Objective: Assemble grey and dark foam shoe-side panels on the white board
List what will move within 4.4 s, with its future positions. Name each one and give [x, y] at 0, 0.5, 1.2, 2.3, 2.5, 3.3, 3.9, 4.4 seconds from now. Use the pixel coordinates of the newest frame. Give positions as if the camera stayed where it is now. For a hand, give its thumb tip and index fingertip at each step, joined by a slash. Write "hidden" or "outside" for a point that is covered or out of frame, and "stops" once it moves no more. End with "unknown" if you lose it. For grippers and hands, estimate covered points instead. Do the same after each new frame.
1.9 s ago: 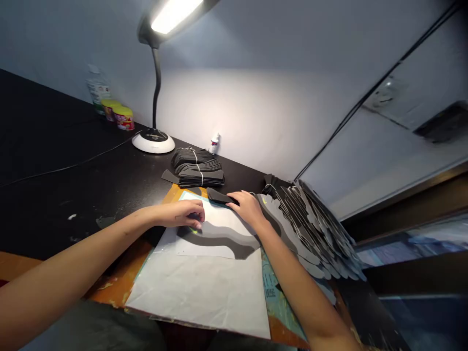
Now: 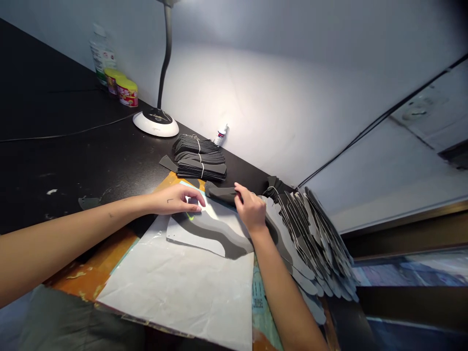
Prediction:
grey shoe-side panel with yellow swoosh: [213, 229] [232, 218] [227, 225] [223, 227] stops
dark wavy foam strip: [230, 194] [384, 184] [222, 237] [217, 242] stops
left hand: [203, 209]/[203, 209] [211, 204]/[208, 204] [205, 233]/[207, 232] [193, 234]/[190, 234] stops
right hand: [239, 194]/[232, 188] [328, 202]/[351, 198] [223, 243]/[210, 229] [212, 251]/[206, 240] [211, 251]/[206, 241] stops

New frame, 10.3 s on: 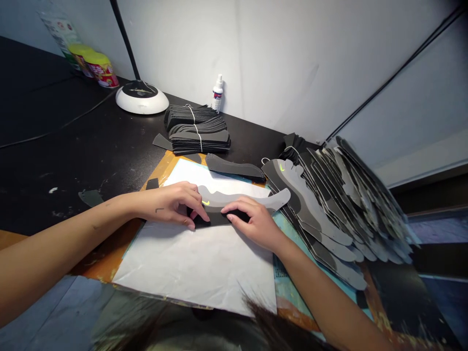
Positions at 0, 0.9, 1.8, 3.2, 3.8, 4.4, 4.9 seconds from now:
dark wavy foam strip: [222, 217] [227, 218] [227, 217] [228, 217] [230, 215] stops
left hand: [195, 230]/[209, 224] [222, 226]/[227, 216] [221, 223]/[232, 217] [225, 224]/[236, 214] [226, 222]/[240, 224] stops
right hand: [230, 215]/[222, 215] [235, 212]/[228, 208] [236, 212]/[236, 214] [240, 209]/[234, 209] [240, 210]/[233, 213] [245, 210]/[244, 211] [245, 212]/[247, 216]

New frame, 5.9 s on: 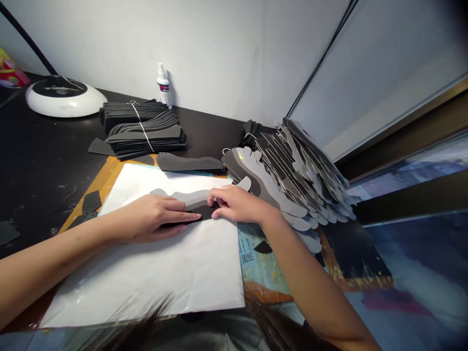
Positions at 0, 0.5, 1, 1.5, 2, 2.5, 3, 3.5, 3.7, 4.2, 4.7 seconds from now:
grey shoe-side panel with yellow swoosh: [195, 198] [193, 196] [199, 174] [194, 180] [195, 182] [194, 183] [196, 183] [196, 183] [194, 186] stops
dark wavy foam strip: [197, 212] [186, 216] [189, 191] [184, 196] [184, 199] [183, 200] [183, 200] [182, 199] [179, 201] stops
left hand: [183, 222]/[200, 219] [142, 166]/[155, 176] [179, 195]/[175, 200] [183, 199]/[170, 218] [178, 193]/[179, 218] [173, 192]/[174, 220] [167, 184]/[161, 214] [160, 180]/[147, 209] [144, 180]/[143, 205] [148, 173]/[139, 200] [148, 177]/[145, 203]
right hand: [212, 215]/[212, 209] [199, 223]/[201, 201] [203, 181]/[209, 176] [197, 187]/[201, 178] [199, 187]/[203, 178] [199, 188]/[203, 179] [200, 189]/[203, 180] [200, 189]/[203, 181] [198, 192]/[201, 183] stops

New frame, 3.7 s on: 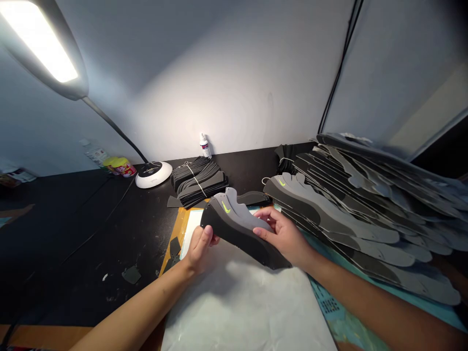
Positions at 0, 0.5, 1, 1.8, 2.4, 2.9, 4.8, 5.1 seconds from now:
grey shoe-side panel with yellow swoosh: [247, 223] [247, 224] [245, 223] [243, 229] [243, 229] [245, 226] [242, 193] [243, 194]
dark wavy foam strip: [238, 240] [239, 242] [236, 241] [234, 246] [233, 245] [235, 241] [233, 209] [233, 210]
left hand: [211, 226]/[210, 246] [211, 219]/[207, 241] [211, 221]/[211, 243] [205, 212]/[211, 227] [205, 214]/[214, 224] [207, 212]/[210, 226] [200, 203]/[210, 210] [200, 202]/[208, 208]
right hand: [252, 228]/[253, 219] [252, 230]/[251, 221] [252, 230]/[252, 221] [252, 235]/[250, 226] [253, 232]/[250, 225] [256, 229]/[253, 225] [274, 204]/[259, 222] [272, 206]/[259, 226]

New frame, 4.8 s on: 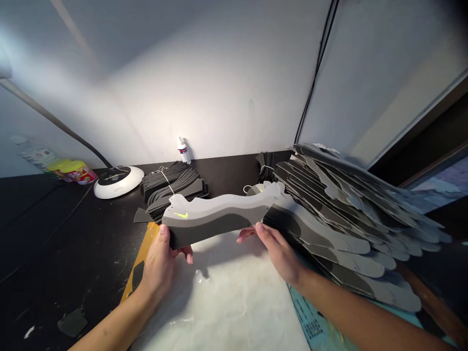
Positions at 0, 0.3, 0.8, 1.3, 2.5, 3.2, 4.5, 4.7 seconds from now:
grey shoe-side panel with yellow swoosh: [222, 208] [222, 209] [226, 213] [242, 220] [242, 219] [244, 220] [244, 221] [238, 218]
dark wavy foam strip: [211, 227] [212, 228] [214, 233] [230, 241] [232, 242] [232, 242] [232, 241] [226, 238]
left hand: [171, 223]/[185, 228] [171, 220]/[183, 225] [176, 222]/[188, 232] [199, 236]/[201, 262] [211, 251]/[186, 210] [210, 250]/[190, 210] [209, 251]/[192, 213] [208, 253]/[186, 210]
right hand: [256, 221]/[240, 240] [254, 223]/[240, 244] [248, 227]/[239, 255] [247, 227]/[239, 237] [234, 249]/[243, 258] [232, 253]/[239, 257] [234, 257]/[237, 255] [249, 235]/[250, 260]

